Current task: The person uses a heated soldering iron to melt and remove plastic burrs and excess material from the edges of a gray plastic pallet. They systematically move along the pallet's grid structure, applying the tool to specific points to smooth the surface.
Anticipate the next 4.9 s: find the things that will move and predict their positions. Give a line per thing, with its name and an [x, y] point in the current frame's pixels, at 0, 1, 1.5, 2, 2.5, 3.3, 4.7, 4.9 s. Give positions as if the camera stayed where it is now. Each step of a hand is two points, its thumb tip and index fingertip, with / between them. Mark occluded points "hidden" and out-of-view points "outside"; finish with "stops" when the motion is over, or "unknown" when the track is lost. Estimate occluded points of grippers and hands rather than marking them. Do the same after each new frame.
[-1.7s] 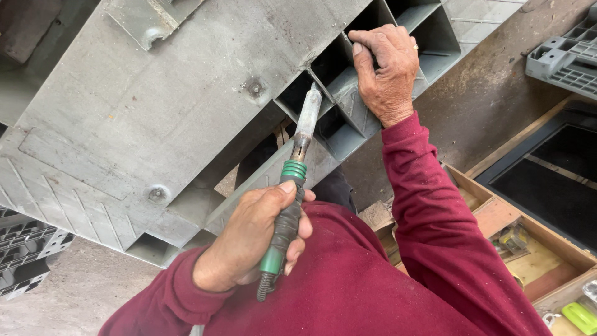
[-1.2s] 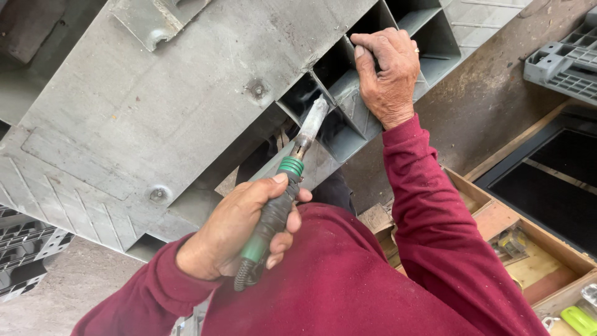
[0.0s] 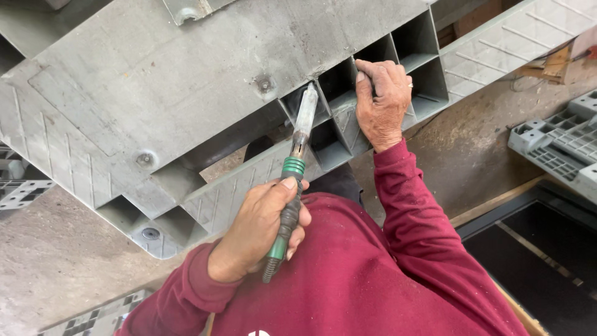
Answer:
green-handled soldering iron: [294, 165] [296, 169] [293, 179] [334, 160] [390, 183] [364, 219] [364, 220] [363, 227]
left hand: [287, 181]/[308, 190] [292, 186]/[309, 200] [285, 195]/[307, 201] [360, 220]/[313, 146] [292, 177]/[284, 152] [269, 147]/[269, 125] [347, 106]/[348, 98] [345, 104]/[344, 96]
right hand: [359, 74]/[357, 65] [359, 79]/[359, 64] [366, 76]/[364, 65] [342, 181]/[318, 164] [372, 190]/[376, 174] [352, 234]/[366, 219] [347, 235]/[360, 226] [348, 240]/[358, 231]

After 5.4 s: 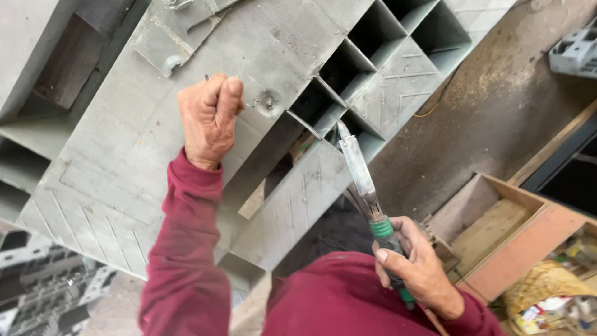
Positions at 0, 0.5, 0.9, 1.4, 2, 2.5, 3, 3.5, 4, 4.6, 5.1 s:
green-handled soldering iron: [381, 225] [363, 194] [346, 186] [339, 182] [354, 189] [362, 245] [364, 255] [384, 227] [432, 154] [396, 159] [390, 150]
left hand: [239, 73]/[233, 98] [292, 124]/[260, 121] [287, 111]/[288, 101] [288, 113]/[292, 95] [292, 115]/[293, 97] [294, 114]/[300, 98] [309, 120]/[313, 120] [294, 129]/[278, 123] [288, 141]/[274, 129] [295, 134]/[291, 126] [300, 138]/[294, 131]
right hand: [381, 250]/[379, 228] [359, 222]/[363, 204] [343, 213]/[352, 191] [340, 213]/[350, 185] [355, 220]/[364, 187] [357, 271]/[367, 232] [358, 283]/[374, 246] [382, 255]/[381, 219] [443, 181]/[428, 157] [415, 159]/[396, 172] [406, 140]/[386, 165]

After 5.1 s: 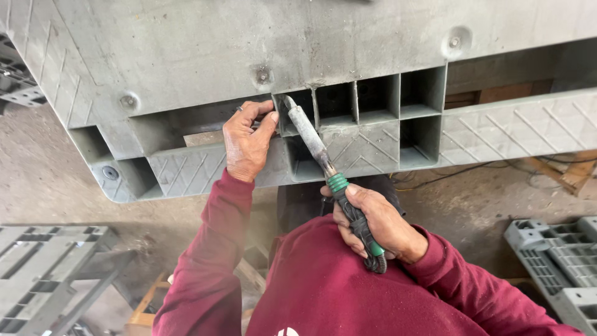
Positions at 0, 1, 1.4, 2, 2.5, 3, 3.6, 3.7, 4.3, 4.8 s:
green-handled soldering iron: [337, 182] [350, 179] [347, 184] [342, 183] [345, 182] [350, 185] [351, 187] [351, 184] [349, 184] [362, 175]
right hand: [354, 184]/[325, 192] [366, 182]/[337, 191] [365, 183]/[334, 194] [358, 185]/[329, 194] [360, 184]/[331, 192] [365, 187]/[336, 195] [366, 189]/[335, 196] [367, 188]/[336, 196] [365, 186]/[336, 195] [365, 187]/[364, 177]

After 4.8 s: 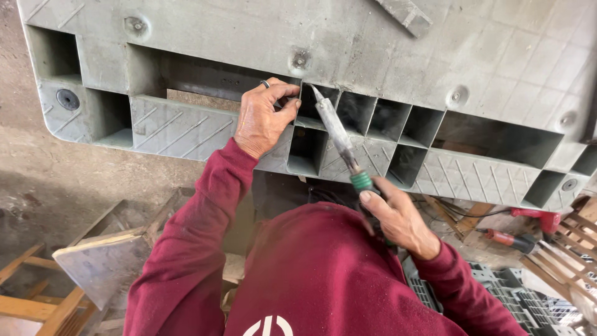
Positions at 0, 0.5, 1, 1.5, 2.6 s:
green-handled soldering iron: [360, 179] [381, 164] [382, 163] [388, 161] [353, 163]
right hand: [365, 192]/[357, 182] [380, 182]/[390, 153] [380, 179]/[388, 149] [390, 179]/[398, 149] [354, 184]/[370, 157]

